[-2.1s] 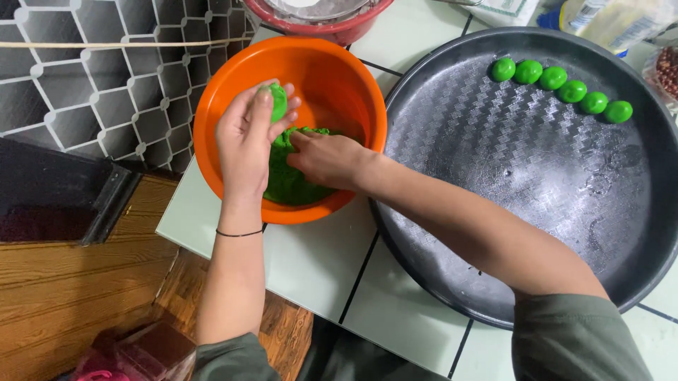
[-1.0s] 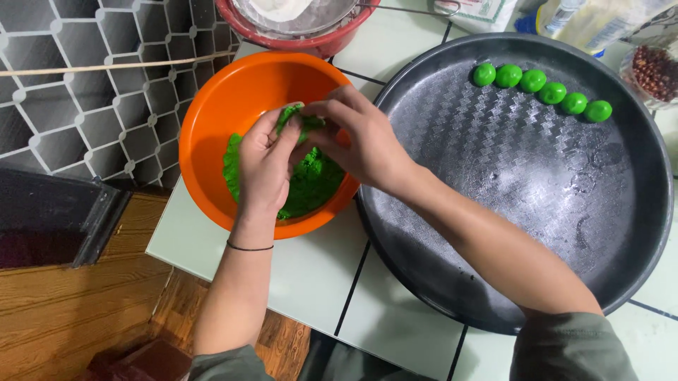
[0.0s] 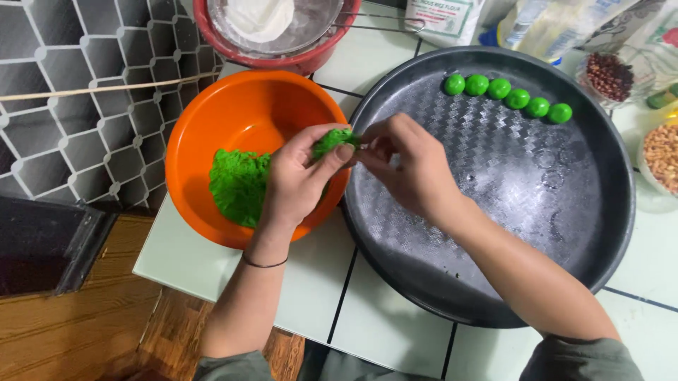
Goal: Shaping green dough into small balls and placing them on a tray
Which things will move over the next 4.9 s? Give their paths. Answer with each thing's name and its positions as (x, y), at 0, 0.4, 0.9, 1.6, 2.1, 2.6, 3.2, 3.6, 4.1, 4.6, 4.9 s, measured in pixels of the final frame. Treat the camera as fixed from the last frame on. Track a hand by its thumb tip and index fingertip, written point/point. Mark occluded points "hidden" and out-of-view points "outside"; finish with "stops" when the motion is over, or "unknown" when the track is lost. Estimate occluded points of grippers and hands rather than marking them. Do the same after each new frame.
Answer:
small piece of green dough: (336, 142) (466, 149) (505, 145) (485, 135) (490, 132) (489, 122) (488, 128) (493, 136) (494, 132) (487, 129) (489, 126)
left hand: (352, 148)/(346, 127) (483, 151)/(491, 135) (510, 136)/(516, 130) (476, 127)/(478, 120) (481, 134)/(487, 126) (487, 117)/(483, 115) (483, 137)/(489, 121) (487, 131)/(489, 125) (495, 129)/(489, 124) (488, 120)/(484, 123) (482, 131)/(483, 123)
right hand: (361, 155)/(365, 138) (488, 164)/(493, 145) (522, 149)/(528, 138) (485, 141)/(488, 125) (505, 131)/(498, 125) (509, 131)/(513, 104) (490, 144)/(496, 127) (488, 146)/(497, 119) (493, 140)/(495, 108) (493, 133)/(492, 118) (502, 127)/(497, 120)

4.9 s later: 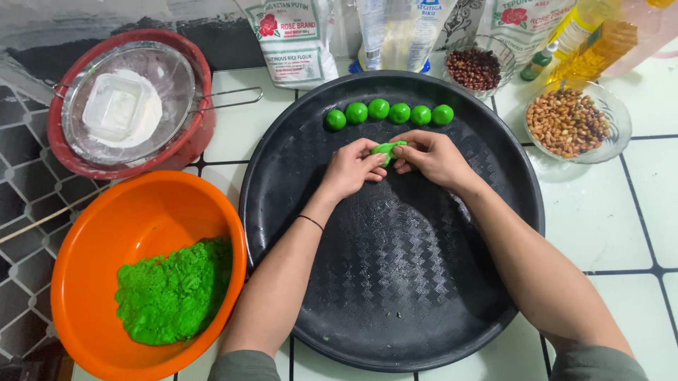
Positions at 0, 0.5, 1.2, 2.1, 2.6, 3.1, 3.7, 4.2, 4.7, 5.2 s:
left hand: (382, 156)/(382, 147) (372, 143)/(379, 144) (379, 150)/(381, 142) (383, 159)/(381, 147) (380, 161)/(381, 140) (390, 163)/(386, 143) (392, 166)/(390, 148) (384, 155)/(384, 144) (381, 156)/(382, 142) (386, 168)/(385, 138)
right hand: (395, 150)/(391, 143) (403, 137)/(398, 124) (386, 155)/(385, 137) (387, 164)/(380, 146) (409, 143)/(411, 128) (399, 169)/(385, 143) (396, 158)/(390, 142) (392, 159)/(386, 144) (397, 153)/(391, 140) (396, 148)/(400, 133)

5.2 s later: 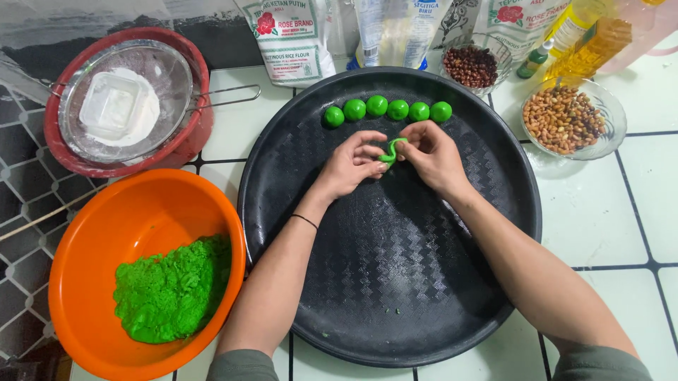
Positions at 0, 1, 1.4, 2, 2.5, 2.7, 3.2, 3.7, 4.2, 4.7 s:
small piece of green dough: (392, 150) (381, 159) (385, 153) (385, 154) (396, 139) (394, 142) (387, 150) (387, 150) (387, 155) (393, 143)
left hand: (384, 168)/(383, 137) (379, 149)/(379, 149) (387, 159)/(382, 149) (383, 158)/(383, 150) (379, 153)/(383, 141) (378, 159)/(384, 141) (384, 161)/(384, 142) (383, 152)/(381, 146) (383, 154)/(380, 151) (381, 157)/(378, 136)
right hand: (394, 147)/(397, 133) (379, 169)/(379, 141) (392, 159)/(385, 145) (391, 161)/(388, 144) (412, 136)/(411, 120) (415, 136)/(413, 118) (387, 156)/(386, 140) (384, 167)/(386, 135) (392, 158)/(386, 141) (412, 143)/(409, 126)

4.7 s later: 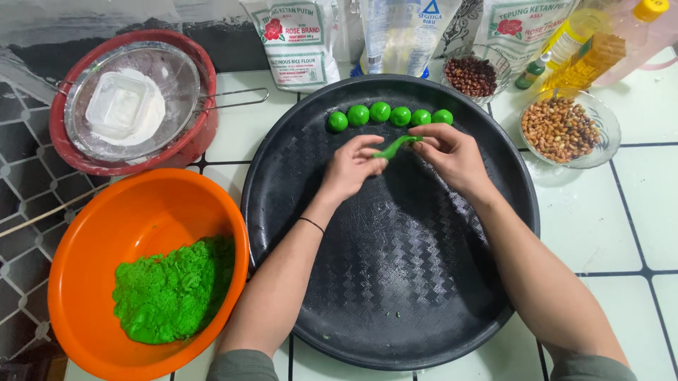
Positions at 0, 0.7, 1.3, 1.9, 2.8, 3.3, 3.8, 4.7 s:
small piece of green dough: (395, 146) (398, 160) (393, 153) (382, 155) (387, 160) (382, 159) (391, 157) (387, 164)
left hand: (383, 160)/(381, 140) (391, 159)/(387, 154) (385, 159)/(383, 151) (387, 165)/(381, 143) (383, 161)/(381, 151) (384, 167)/(382, 148) (387, 167)/(386, 151) (386, 155)/(379, 160)
right hand: (414, 146)/(412, 130) (390, 170)/(385, 150) (401, 154)/(398, 142) (396, 161)/(390, 146) (406, 150)/(398, 141) (402, 158)/(398, 133) (396, 157)/(393, 144) (385, 174)/(383, 149)

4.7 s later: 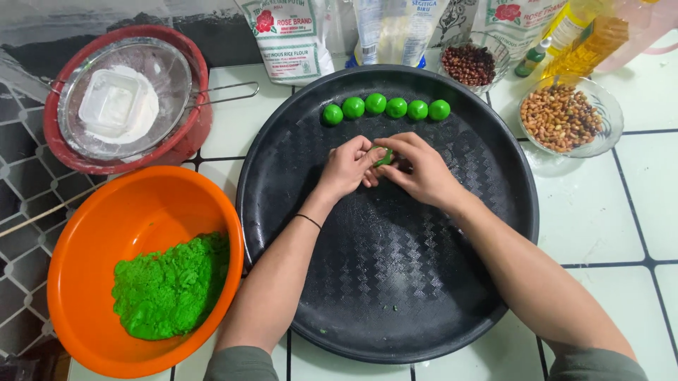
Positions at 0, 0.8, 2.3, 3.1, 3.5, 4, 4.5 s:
small piece of green dough: (383, 158) (390, 148) (380, 157) (386, 155) (391, 142) (381, 152) (386, 152)
left hand: (382, 148)/(376, 154) (379, 151)/(380, 143) (378, 150)/(376, 144) (381, 155)/(380, 147) (377, 152)/(379, 137) (384, 159)/(378, 144) (389, 154)/(386, 151)
right hand: (381, 168)/(378, 142) (400, 150)/(392, 139) (390, 153)/(382, 141) (387, 157)/(383, 143) (405, 142)/(404, 127) (389, 164)/(383, 142) (392, 156)/(387, 140)

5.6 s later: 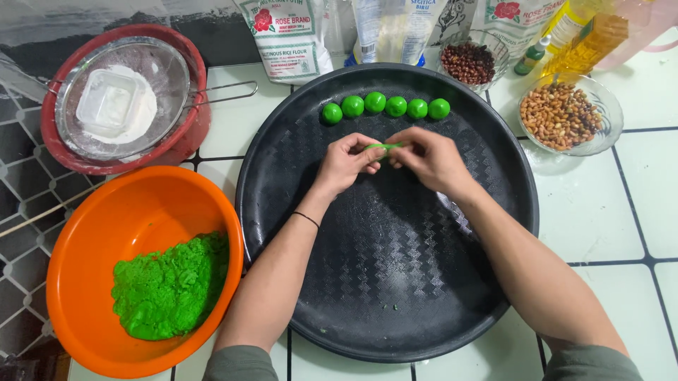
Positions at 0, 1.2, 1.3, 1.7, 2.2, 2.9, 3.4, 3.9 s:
right hand: (392, 154)/(387, 141) (387, 158)/(387, 141) (384, 159)/(382, 142) (382, 163)/(379, 139) (384, 159)/(378, 139) (408, 141)/(407, 126) (388, 158)/(387, 145) (388, 163)/(383, 143)

